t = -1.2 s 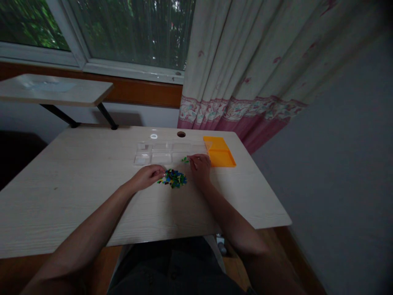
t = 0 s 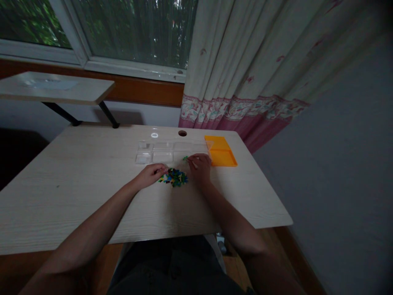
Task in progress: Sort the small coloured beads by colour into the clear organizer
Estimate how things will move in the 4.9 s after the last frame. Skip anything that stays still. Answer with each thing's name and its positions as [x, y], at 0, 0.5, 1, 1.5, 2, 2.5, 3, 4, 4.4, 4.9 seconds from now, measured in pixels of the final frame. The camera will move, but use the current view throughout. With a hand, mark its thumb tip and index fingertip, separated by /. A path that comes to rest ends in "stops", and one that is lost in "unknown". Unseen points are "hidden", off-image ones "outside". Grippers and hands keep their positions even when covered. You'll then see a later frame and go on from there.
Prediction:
small green bead: hidden hidden [162, 176] [165, 174] [169, 169] [170, 171] [191, 157] hidden hidden hidden
small green bead: hidden hidden hidden hidden hidden hidden hidden [162, 180] [165, 175] [168, 169]
left hand: [168, 171]/[166, 176] [161, 174]/[163, 174] [162, 176]/[163, 176] [165, 175]/[163, 175] [167, 170]/[165, 174] [169, 172]/[167, 176] [165, 168]/[165, 172] [162, 180]/[162, 179] [166, 175]/[163, 176] [168, 169]/[164, 174]
right hand: [188, 160]/[187, 160] [193, 156]/[192, 157] [192, 157]/[191, 157] [191, 157]/[191, 158] [175, 172]/[172, 168] [171, 175]/[170, 173] [192, 157]/[192, 157] [190, 158]/[189, 157] [188, 160]/[187, 159] [170, 174]/[169, 171]

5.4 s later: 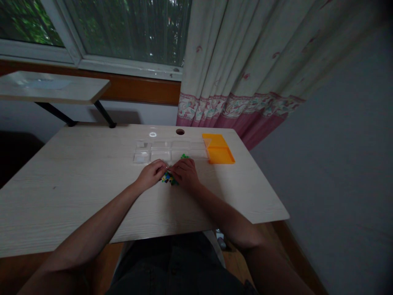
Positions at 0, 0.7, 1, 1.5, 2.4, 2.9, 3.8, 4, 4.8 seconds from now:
small green bead: [167, 168] [186, 157] hidden hidden hidden hidden hidden hidden hidden
small green bead: hidden hidden hidden [167, 172] [168, 166] [169, 166] [186, 156] hidden hidden
left hand: [167, 167]/[164, 173] [164, 176]/[166, 174] [165, 176]/[166, 175] [167, 175]/[166, 175] [168, 166]/[164, 169] [168, 166]/[168, 170] [167, 174]/[167, 171] [167, 174]/[167, 172] [165, 167]/[164, 170]
right hand: [170, 172]/[168, 171] [188, 156]/[188, 157] [188, 157]/[187, 158] [189, 156]/[189, 157] [169, 171]/[168, 166] [171, 170]/[169, 168] [187, 157]/[186, 156] [186, 157]/[185, 157] [170, 173]/[167, 169]

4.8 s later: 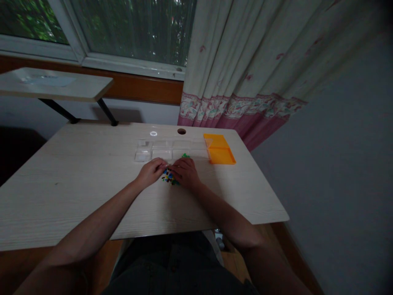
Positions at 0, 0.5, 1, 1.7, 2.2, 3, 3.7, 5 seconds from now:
small green bead: [168, 166] [173, 165] [187, 155] hidden hidden hidden hidden hidden
small green bead: hidden hidden hidden hidden [166, 174] [169, 166] [175, 162] hidden
left hand: [166, 166]/[165, 169] [167, 167]/[166, 170] [166, 167]/[168, 169] [162, 181]/[164, 178] [166, 177]/[165, 177] [169, 167]/[166, 172] [168, 165]/[167, 171] [171, 172]/[173, 172]
right hand: [170, 172]/[168, 168] [176, 165]/[175, 165] [189, 156]/[188, 156] [187, 157]/[186, 158] [186, 157]/[185, 159] [170, 172]/[168, 167] [178, 164]/[175, 163] [186, 156]/[186, 156]

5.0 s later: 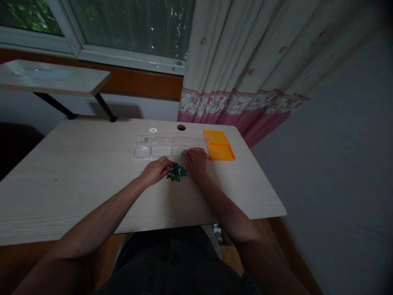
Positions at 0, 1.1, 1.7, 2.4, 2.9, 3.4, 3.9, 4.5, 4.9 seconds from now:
small green bead: [171, 167] [171, 163] [170, 163] [188, 152] hidden hidden hidden hidden hidden
left hand: [171, 168]/[172, 168] [171, 165]/[169, 166] [169, 163]/[167, 166] [169, 163]/[171, 160] [169, 167]/[170, 164] [172, 173]/[173, 170] [175, 181]/[174, 177] stops
right hand: [186, 152]/[185, 152] [181, 157]/[179, 155] [173, 166]/[171, 164] [190, 152]/[190, 152] [189, 152]/[188, 153] [188, 154]/[186, 154] stops

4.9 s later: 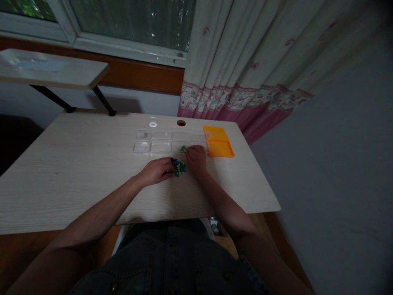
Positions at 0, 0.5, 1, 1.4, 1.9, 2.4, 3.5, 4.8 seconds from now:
small green bead: [174, 170] [172, 162] [172, 159] [182, 151] hidden hidden hidden hidden
left hand: [173, 175]/[172, 173] [171, 164]/[169, 163] [171, 161]/[168, 164] [164, 156]/[166, 156] [166, 160]/[171, 157] [166, 160]/[169, 159] [166, 156]/[166, 158] [175, 170]/[177, 166]
right hand: [186, 151]/[184, 151] [176, 160]/[174, 157] [170, 165]/[170, 164] [183, 153]/[181, 152] [188, 149]/[187, 148] [189, 148]/[187, 147] [176, 157]/[174, 155] [189, 147]/[189, 146]

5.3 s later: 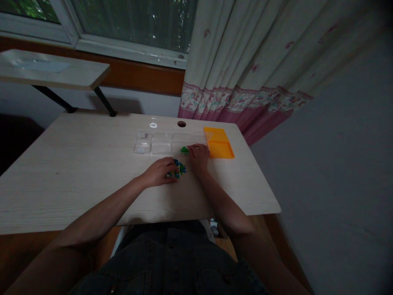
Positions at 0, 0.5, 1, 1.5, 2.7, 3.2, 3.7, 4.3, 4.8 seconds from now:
small green bead: hidden hidden [172, 180] [173, 181] [170, 158] [186, 150] hidden hidden hidden
left hand: [177, 180]/[177, 173] [178, 178]/[179, 176] [177, 172]/[176, 172] [174, 183]/[175, 178] [170, 158]/[170, 162] [169, 159]/[172, 154] [171, 171]/[172, 169] [170, 178]/[170, 174] [172, 176]/[173, 174]
right hand: [189, 148]/[188, 148] [188, 149]/[186, 148] [187, 150]/[185, 150] [186, 150]/[185, 151] [174, 161]/[172, 159] [186, 151]/[184, 150] [191, 148]/[189, 147] stops

